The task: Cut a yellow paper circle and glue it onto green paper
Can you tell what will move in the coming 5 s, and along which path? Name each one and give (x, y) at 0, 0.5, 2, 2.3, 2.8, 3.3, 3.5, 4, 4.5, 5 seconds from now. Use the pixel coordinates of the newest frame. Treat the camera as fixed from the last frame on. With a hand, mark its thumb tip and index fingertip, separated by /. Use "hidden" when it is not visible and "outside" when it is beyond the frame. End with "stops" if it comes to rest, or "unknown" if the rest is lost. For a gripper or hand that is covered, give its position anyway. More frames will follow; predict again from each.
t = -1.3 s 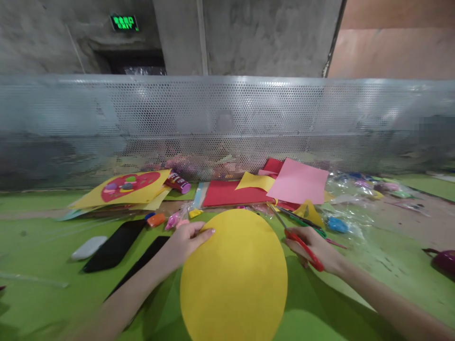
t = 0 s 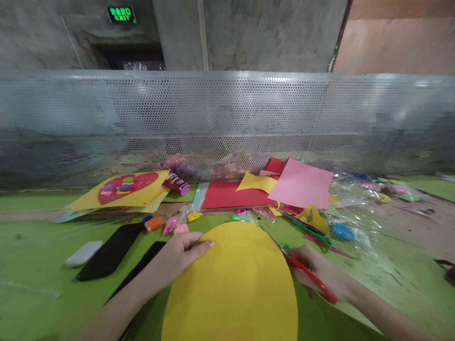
yellow paper circle: (231, 289) (229, 291) (223, 302) (223, 302) (222, 316) (221, 314) (221, 314) (218, 315) stops
red-handled scissors: (299, 267) (298, 267) (297, 271) (298, 273) (297, 276) (296, 280) stops
left hand: (214, 243)/(205, 258) (213, 242)/(203, 256) (211, 247)/(194, 258) (212, 247)/(198, 261) (217, 258)/(205, 271) (216, 255)/(205, 270) (216, 256)/(205, 270) (215, 255)/(203, 269) (215, 257)/(199, 270) (214, 255)/(194, 266)
right hand: (288, 274)/(288, 280) (287, 273)/(287, 280) (289, 277)/(294, 283) (288, 277)/(293, 284) (289, 281)/(299, 284) (290, 290)/(294, 293) (290, 291)/(291, 295) (289, 289)/(297, 291) stops

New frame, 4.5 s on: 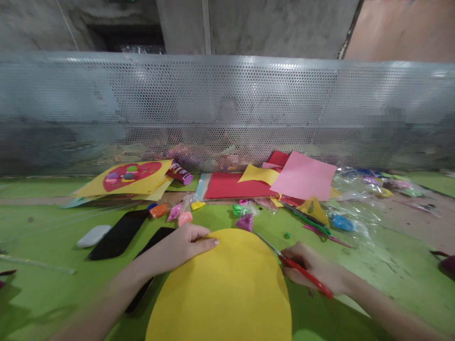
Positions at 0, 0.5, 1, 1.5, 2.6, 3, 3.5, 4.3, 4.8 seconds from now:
yellow paper circle: (221, 294) (221, 294) (220, 294) (219, 295) (218, 300) stops

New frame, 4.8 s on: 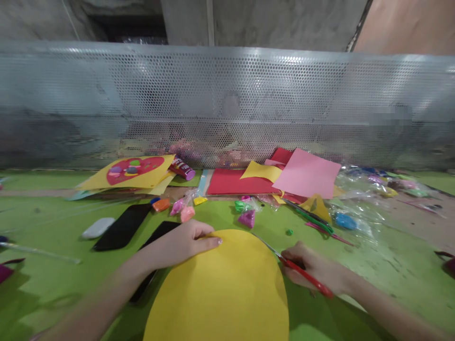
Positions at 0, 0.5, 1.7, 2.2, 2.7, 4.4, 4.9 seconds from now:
yellow paper circle: (219, 295) (217, 294) (242, 234) (249, 223) (249, 217) (268, 268) (258, 259)
red-handled scissors: (295, 267) (294, 268) (304, 230) (315, 219) (303, 224) hidden hidden
left hand: (222, 241)/(202, 246) (222, 242)/(202, 248) (217, 212)/(217, 204) (219, 218)/(218, 207) (228, 231)/(221, 215) (234, 237)/(241, 250) (239, 244)/(248, 236)
right hand: (286, 271)/(298, 278) (288, 271)/(299, 278) (291, 222)/(293, 239) (297, 216)/(294, 224) (287, 225)/(290, 229) unknown

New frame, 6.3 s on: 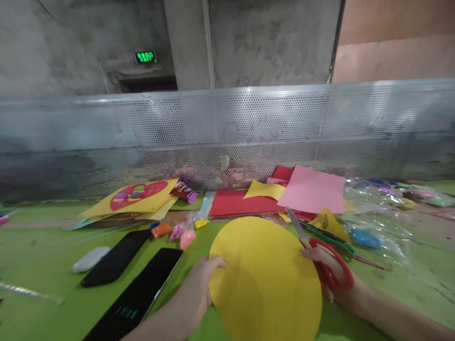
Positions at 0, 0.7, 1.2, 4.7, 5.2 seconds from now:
yellow paper circle: (264, 280) (241, 244) (240, 243) hidden (264, 338)
red-handled scissors: (316, 250) (312, 245) (344, 227) (310, 255) (308, 250)
green paper sheet: (334, 324) (334, 324) (334, 324) hidden outside
left hand: (230, 263)/(235, 257) (218, 249)/(220, 239) (218, 250)/(219, 238) unknown
right hand: (300, 248)/(315, 278) (295, 241)/(295, 255) (328, 221)/(323, 231) (293, 251)/(297, 263) (292, 246)/(289, 259)

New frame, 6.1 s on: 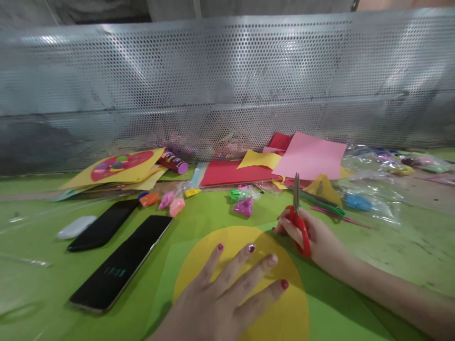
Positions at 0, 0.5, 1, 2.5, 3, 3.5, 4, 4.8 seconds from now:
yellow paper circle: (242, 284) (242, 284) (241, 284) hidden (248, 262) (249, 244) (248, 254) (247, 257)
red-handled scissors: (297, 219) (293, 230) (290, 237) (308, 214) (290, 237) (306, 211) (310, 226) (313, 231)
left hand: (262, 331)/(282, 285) (244, 300)/(274, 276) (244, 303)/(270, 276) unknown
right hand: (281, 221)/(284, 225) (279, 235)/(280, 233) (278, 240)/(279, 237) (287, 209)/(296, 223) (277, 244)/(279, 238) (287, 214)/(294, 219) (296, 232)/(302, 237) (306, 240)/(308, 244)

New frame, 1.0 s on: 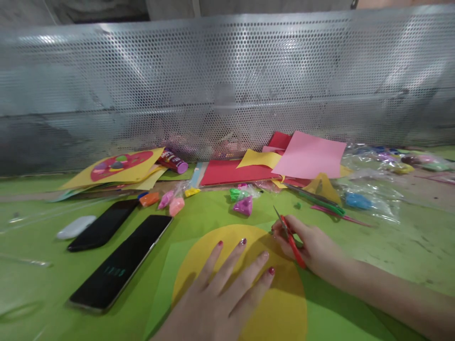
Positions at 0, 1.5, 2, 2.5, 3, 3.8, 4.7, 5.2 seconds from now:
yellow paper circle: (240, 282) hidden (247, 261) (248, 243) (247, 253) (247, 256) (245, 256) (242, 255)
red-handled scissors: (289, 236) (307, 212) (289, 235) (305, 210) (309, 224) (312, 230) stops
right hand: (277, 239)/(278, 236) (286, 207)/(295, 221) (276, 242)/(278, 237) (286, 213)/(293, 218) (295, 231)/(301, 236) (305, 238)/(307, 243) (307, 238)/(313, 240) (304, 237)/(317, 239)

